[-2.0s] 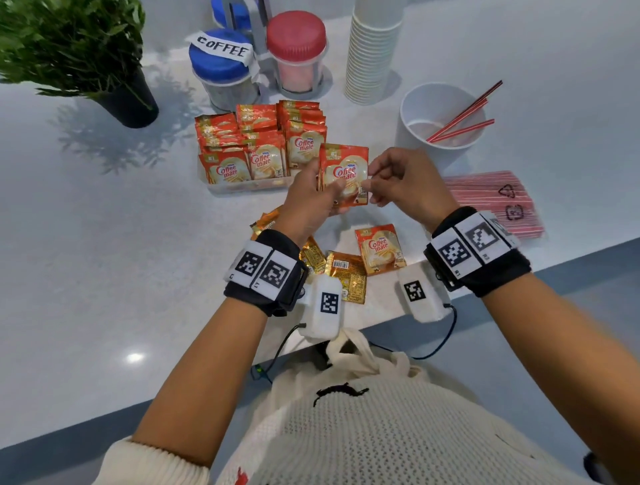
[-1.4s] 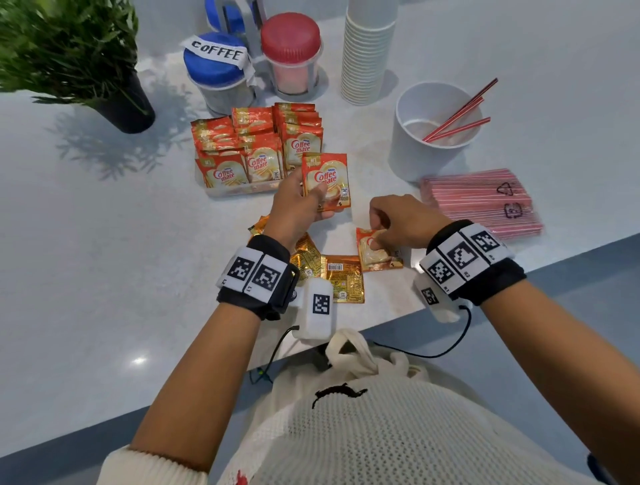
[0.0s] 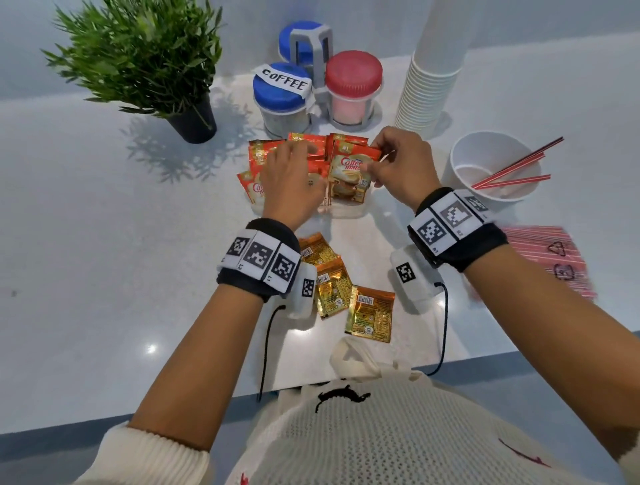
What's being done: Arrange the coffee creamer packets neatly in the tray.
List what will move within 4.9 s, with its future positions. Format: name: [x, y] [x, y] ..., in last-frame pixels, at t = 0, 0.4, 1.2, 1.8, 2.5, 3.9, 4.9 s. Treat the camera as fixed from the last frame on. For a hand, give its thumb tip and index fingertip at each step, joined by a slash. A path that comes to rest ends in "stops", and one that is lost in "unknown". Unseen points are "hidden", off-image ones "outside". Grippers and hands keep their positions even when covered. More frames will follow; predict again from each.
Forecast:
small stack of orange creamer packets: [350, 170] [347, 186] [348, 176] [348, 176] [348, 176] [348, 176] hidden
orange Coffee-mate creamer packet: [350, 171] [347, 187] [348, 177] [348, 177] [348, 177] [348, 177] hidden
orange and gold creamer packet: [370, 313] [370, 313] [370, 313] [370, 313] [370, 313] [370, 300] [341, 199]
orange and gold creamer packet: [333, 287] [333, 287] [333, 287] [333, 287] [333, 287] [324, 228] [333, 196]
left hand: [321, 177]/[314, 148] [309, 189]/[284, 143] [287, 194]/[280, 149] [278, 191]/[265, 144] [281, 182]/[258, 144] [313, 222]/[324, 212] [333, 194]/[332, 179]
right hand: [363, 166]/[370, 158] [358, 178]/[352, 168] [348, 187]/[344, 134] [348, 192]/[349, 130] [309, 248]/[309, 226] [367, 304]/[372, 281] [355, 204]/[353, 187]

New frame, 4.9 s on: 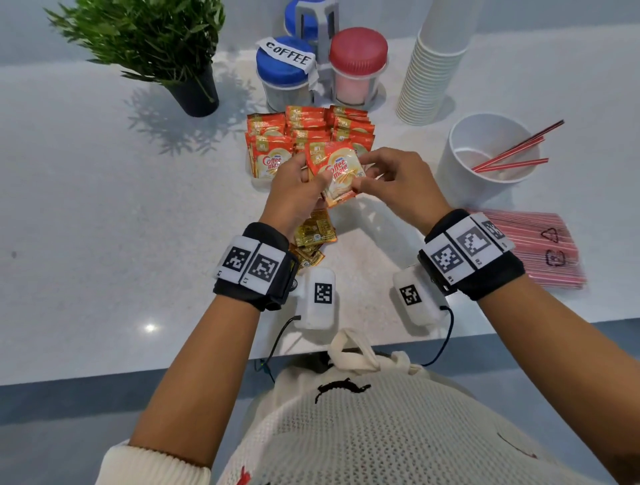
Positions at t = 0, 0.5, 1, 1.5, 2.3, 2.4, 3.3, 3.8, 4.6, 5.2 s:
orange and gold creamer packet: [338, 173] [337, 149] [348, 149] [343, 152] [331, 149] [332, 145] [332, 145] [332, 145] [332, 145] hidden
orange and gold creamer packet: [330, 170] [336, 148] [347, 147] [343, 150] [331, 147] [331, 143] [331, 143] [331, 143] [331, 143] hidden
orange and gold creamer packet: [316, 229] [316, 229] [316, 229] [316, 229] [316, 229] [316, 229] [292, 180] [266, 174] [290, 161] [311, 143]
orange and gold creamer packet: [290, 227] [290, 227] [290, 227] [290, 227] [290, 227] [290, 227] [290, 227] [300, 228] [290, 160] [308, 142]
left hand: [331, 169]/[331, 154] [334, 159]/[326, 135] [324, 169]/[328, 162] [324, 179]/[326, 181] [293, 153]/[292, 151] [280, 153]/[282, 155] [283, 177]/[278, 163] [255, 168]/[261, 163] [275, 146]/[283, 142] [296, 132]/[292, 120]
right hand: [352, 180]/[351, 163] [348, 164]/[354, 150] [363, 142]/[361, 139] [358, 155]/[354, 147] [340, 158]/[333, 132] [314, 187]/[309, 178] [310, 190]/[303, 185] [304, 244]/[299, 207] [305, 187]/[305, 188] [323, 133]/[321, 123]

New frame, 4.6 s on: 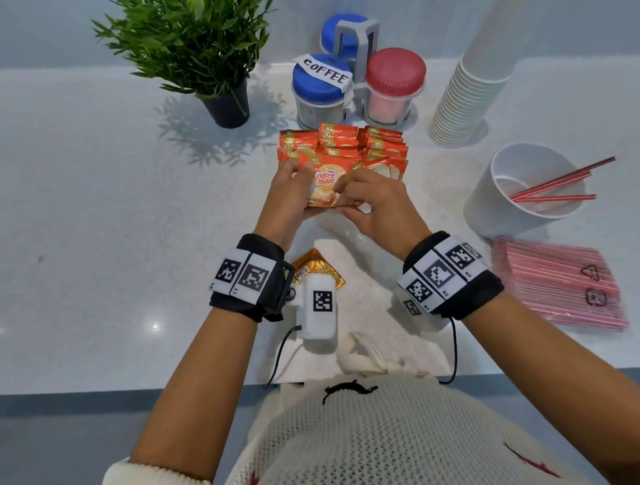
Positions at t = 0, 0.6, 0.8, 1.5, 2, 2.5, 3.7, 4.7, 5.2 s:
orange and gold creamer packet: [325, 182] [346, 164] [343, 178] [340, 183] [351, 181] [351, 181] hidden hidden hidden
orange and gold creamer packet: [328, 183] [345, 164] [342, 178] [340, 183] [351, 182] [351, 182] hidden hidden hidden
orange and gold creamer packet: [318, 270] [318, 270] [318, 270] [318, 270] [318, 270] [318, 270] [370, 176] [378, 184] [371, 186]
left hand: [311, 166]/[318, 162] [331, 152]/[327, 140] [318, 178]/[316, 152] [318, 185]/[303, 155] [355, 172]/[352, 156] [341, 170]/[345, 147] [351, 160]/[350, 168] [345, 171]/[349, 154] [341, 174]/[348, 161]
right hand: [339, 209]/[339, 210] [359, 155]/[358, 144] [355, 172]/[351, 164] [352, 168]/[352, 148] [389, 174]/[388, 166] [389, 172]/[395, 154] [396, 184]/[366, 164] [395, 183]/[396, 181] [375, 192]/[373, 138]

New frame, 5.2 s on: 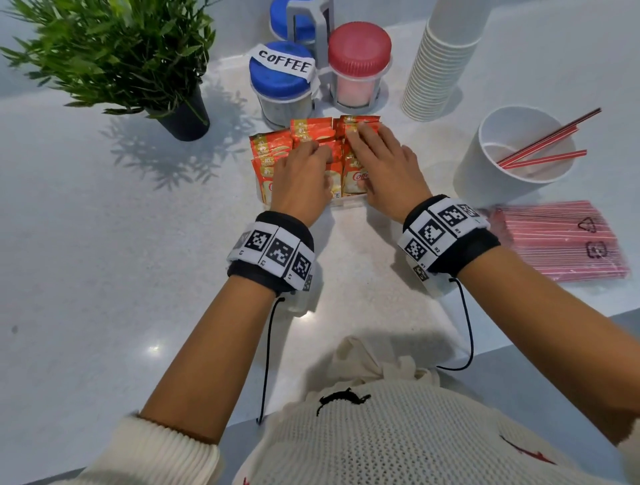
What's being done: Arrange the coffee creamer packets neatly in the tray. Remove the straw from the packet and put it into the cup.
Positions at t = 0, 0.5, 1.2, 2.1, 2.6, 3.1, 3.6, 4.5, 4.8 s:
clear plastic bag of red straws: [560, 241] [560, 241] [560, 241] [590, 238] [562, 252] [541, 249] [543, 254] [532, 251] [530, 253]
left hand: [324, 172]/[329, 156] [327, 171]/[327, 142] [577, 201]/[574, 202] [575, 258]/[557, 231] [573, 247]/[556, 258] [549, 265]/[553, 222] [537, 259]/[535, 222] [527, 248]/[505, 227] [523, 248]/[509, 231]
right hand: [363, 184]/[351, 128] [380, 177]/[376, 115] [629, 169]/[636, 140] [606, 219]/[589, 205] [600, 222]/[574, 221] [607, 223]/[607, 211] [578, 223]/[607, 254] [596, 229]/[569, 224] [570, 244]/[549, 231]

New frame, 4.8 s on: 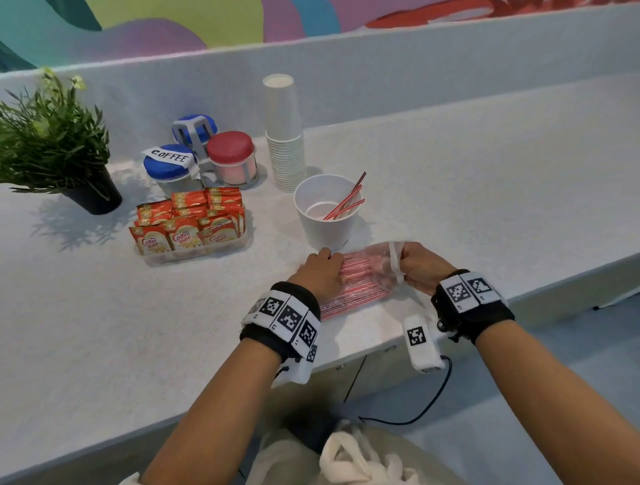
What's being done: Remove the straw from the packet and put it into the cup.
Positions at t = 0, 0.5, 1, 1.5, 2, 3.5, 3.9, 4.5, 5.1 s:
clear plastic bag of red straws: [356, 280] [356, 283] [355, 300] [357, 313] [349, 302] [333, 309] stops
bunch of red straws: hidden hidden [363, 283] [369, 290] [371, 273] [393, 159] [334, 177] [318, 195] [302, 190]
left hand: [343, 274]/[341, 264] [343, 272]/[341, 257] [329, 282]/[331, 267] [341, 296]/[332, 279] [342, 285]/[325, 274] [324, 201]/[317, 197] [302, 177]/[303, 175] [304, 189]/[306, 175] [289, 181]/[300, 151]
right hand: [379, 269]/[364, 260] [373, 260]/[365, 259] [375, 280]/[371, 282] [394, 282]/[384, 292] [366, 263]/[372, 268] [384, 105]/[381, 147] [312, 157]/[318, 176] [318, 194]/[321, 189] [297, 200]/[310, 204]

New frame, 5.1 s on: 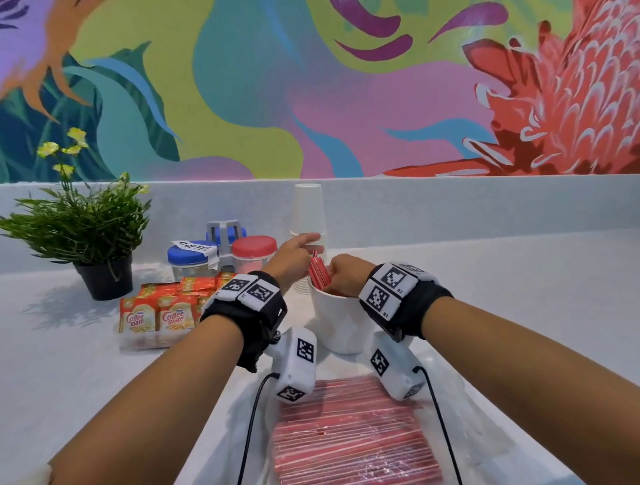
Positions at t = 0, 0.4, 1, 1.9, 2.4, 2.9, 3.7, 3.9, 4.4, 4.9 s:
clear plastic bag of red straws: [352, 436] [352, 436] [352, 436] [372, 420] [374, 416] [369, 415] [368, 404] [368, 419] [369, 410] [374, 409]
bunch of red straws: [320, 274] [327, 275] [331, 283] [329, 289] stops
bunch of red straws: hidden hidden hidden hidden hidden [378, 384] [378, 357] [384, 372] [396, 337] [417, 326]
left hand: [307, 265]/[322, 239] [309, 262]/[315, 249] [316, 260]/[322, 238] [384, 417]/[347, 389] [386, 440]/[345, 387] [368, 408]/[331, 382] [371, 390]/[345, 361] [358, 395]/[342, 374] [361, 374]/[351, 364] [368, 382]/[355, 370]
right hand: [314, 287]/[328, 292] [323, 282]/[327, 271] [386, 255]/[382, 264] [449, 370]/[437, 375] [398, 399]/[388, 387] [414, 368]/[404, 378] [411, 353]/[394, 354] [418, 342]/[427, 356] [386, 333]/[408, 349] [393, 325]/[400, 343]

